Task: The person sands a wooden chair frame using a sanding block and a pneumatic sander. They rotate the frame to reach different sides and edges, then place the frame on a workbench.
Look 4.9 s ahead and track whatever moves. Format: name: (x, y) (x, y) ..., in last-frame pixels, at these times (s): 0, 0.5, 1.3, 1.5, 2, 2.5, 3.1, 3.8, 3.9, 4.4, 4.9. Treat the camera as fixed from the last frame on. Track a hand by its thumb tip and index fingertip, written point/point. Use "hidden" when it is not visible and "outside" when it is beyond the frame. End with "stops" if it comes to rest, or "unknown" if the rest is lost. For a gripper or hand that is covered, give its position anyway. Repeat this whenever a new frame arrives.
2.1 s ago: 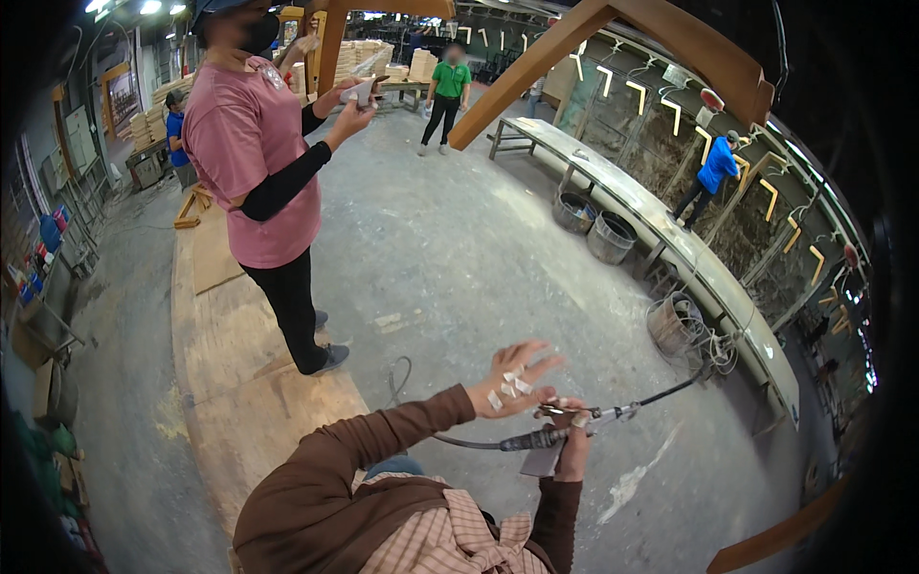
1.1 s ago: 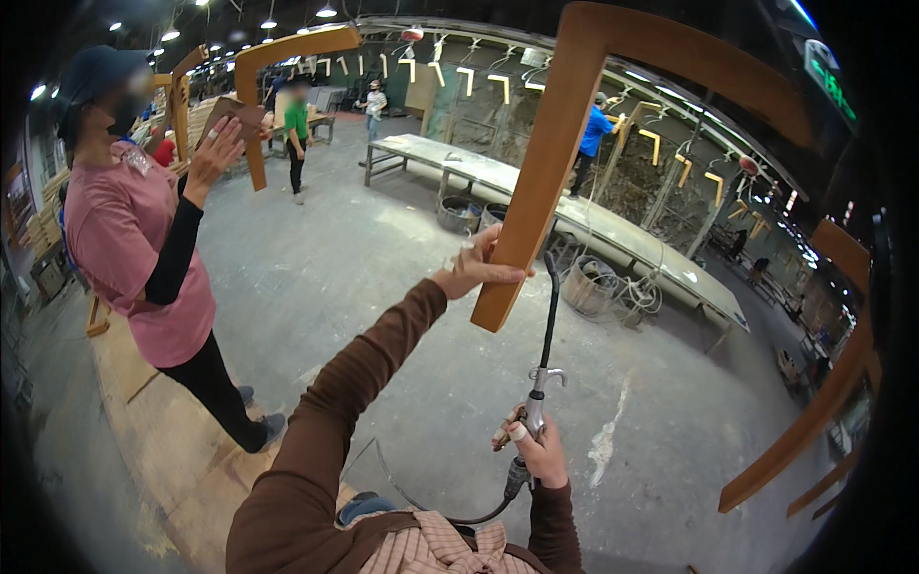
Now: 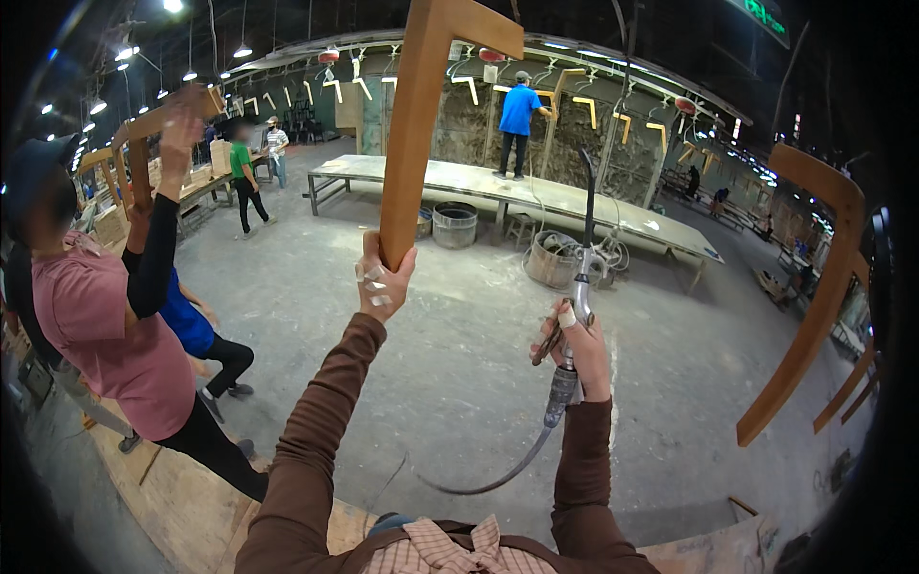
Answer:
L-shaped wooden chair frame: (416, 100) (508, 118) (525, 131) (519, 124) (519, 118) (509, 107) (514, 114) (599, 139) (618, 150) (673, 176) (672, 179)
pneumatic air gun with hose: (579, 309) (588, 301) (580, 258) (578, 257) (568, 269) (557, 284) (559, 287) (591, 403) (601, 414) (609, 438) (604, 443)
left hand: (411, 251)/(388, 237) (454, 286)/(466, 228) (494, 276)/(495, 230) (491, 274)/(497, 227) (494, 263)/(500, 219) (502, 252)/(497, 208) (514, 269)/(498, 219) (571, 340)/(556, 275) (583, 357)/(572, 290) (605, 417)/(610, 344) (609, 418)/(615, 354)
right hand: (565, 303)/(554, 316) (568, 306)/(560, 313) (560, 243)/(556, 267) (558, 248)/(556, 271) (545, 268)/(552, 280) (536, 286)/(542, 300) (539, 285)/(541, 304) (571, 403)/(571, 407) (578, 415)/(579, 417) (578, 437)/(583, 441) (577, 439)/(581, 446)

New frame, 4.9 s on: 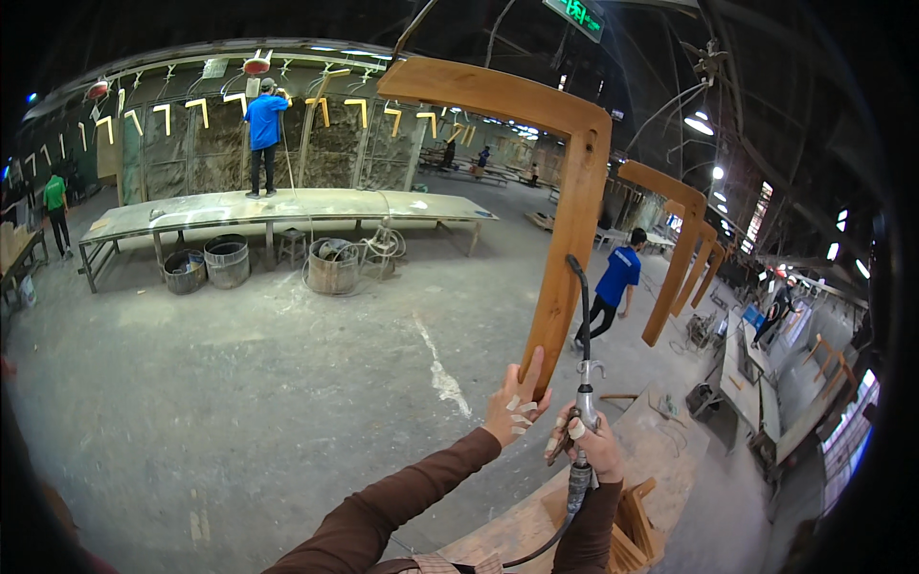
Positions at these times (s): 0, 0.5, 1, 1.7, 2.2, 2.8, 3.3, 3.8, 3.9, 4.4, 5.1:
L-shaped wooden chair frame: (577, 212) (582, 213) (584, 215) (645, 270) (654, 267) (652, 265) (642, 232) (626, 222) (625, 222) (624, 230) (633, 234)
pneumatic air gun with hose: (584, 409) (579, 409) (574, 417) (659, 462) (668, 461) (638, 383) (643, 325) (625, 319) (624, 319) (625, 322) (638, 330)
left hand: (548, 393)/(536, 347) (548, 393)/(539, 348) (549, 396)/(537, 348) (577, 500)/(576, 410) (588, 498)/(584, 408) (595, 461)/(590, 390) (604, 352)/(614, 313) (611, 148)/(609, 124) (604, 148)/(601, 124) (610, 159)/(604, 128) (606, 151)/(603, 128)
right hand: (571, 418)/(562, 421) (566, 421)/(554, 425) (560, 425)/(547, 427) (675, 489)/(624, 484) (684, 489)/(633, 481) (637, 366)/(635, 354) (624, 327)/(627, 313) (606, 326)/(610, 311) (606, 324)/(609, 309) (607, 329)/(610, 313) (619, 335)/(622, 318)

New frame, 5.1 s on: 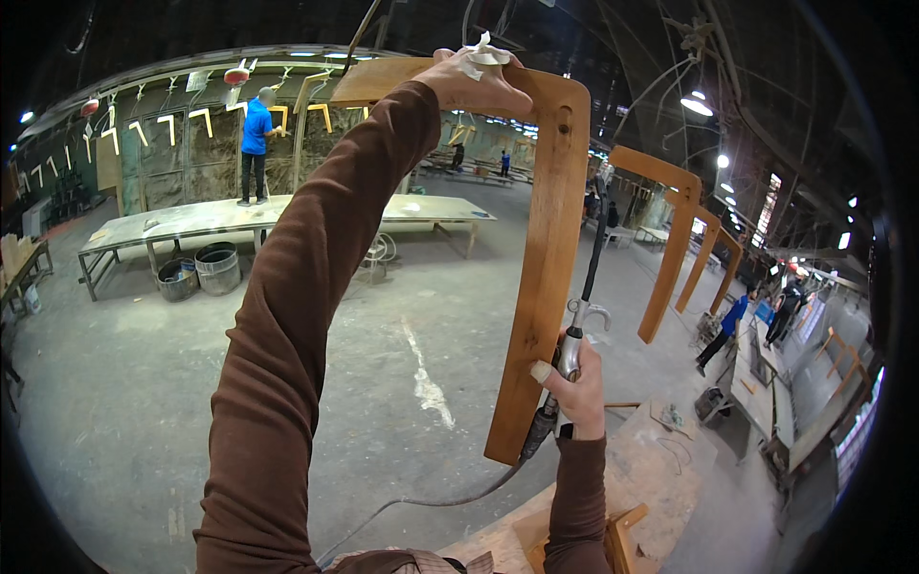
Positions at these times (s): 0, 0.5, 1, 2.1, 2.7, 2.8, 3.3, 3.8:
L-shaped wooden chair frame: (554, 212) (573, 218) (600, 228) (617, 235) (608, 214) (617, 216) (612, 232) (616, 235)
pneumatic air gun with hose: (569, 356) (586, 360) (612, 364) (623, 359) (633, 363) (455, 294) hidden hidden
sandpaper piece: hidden hidden (599, 437) hidden (606, 452) (609, 444) (622, 406) (630, 375)
left hand: (509, 102)/(510, 75) (547, 122)/(535, 79) (554, 122)/(557, 79) (559, 182)/(575, 133) (627, 294)/(590, 246) (635, 305)/(598, 257) (627, 339)/(594, 281) (622, 348)/(592, 287)
right hand: (532, 365)/(547, 337) (549, 366)/(567, 343) (577, 368)/(593, 350) (592, 361)/(605, 344) (618, 327)/(622, 302) (414, 332)/(440, 308) (640, 333)/(643, 318) (624, 287)/(627, 270)

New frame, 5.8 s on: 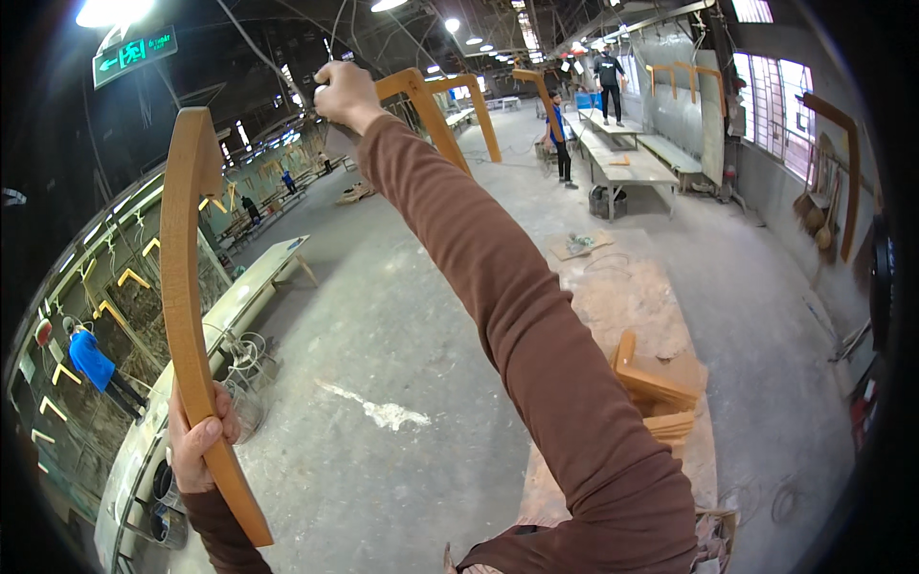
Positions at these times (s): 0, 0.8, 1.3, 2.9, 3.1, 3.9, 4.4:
L-shaped wooden chair frame: (179, 273) (136, 258) (123, 235) (161, 185) (158, 180) (90, 322) (444, 446)
sandpaper piece: (339, 141) (369, 149) (385, 154) (388, 116) (397, 104) (414, 125) (478, 515)
left hand: (204, 424)/(200, 350) (163, 391)/(187, 317) (130, 395)/(163, 327) (182, 345)/(190, 293) (187, 345)/(186, 292) (224, 506)/(192, 471) (372, 522)/(369, 477)
right hand: (321, 92)/(328, 77) (479, 138)/(479, 125) (370, 127)/(378, 132) (365, 52)/(360, 64) (365, 52)/(361, 65) (395, 77)/(391, 85) (425, 500)/(407, 477)

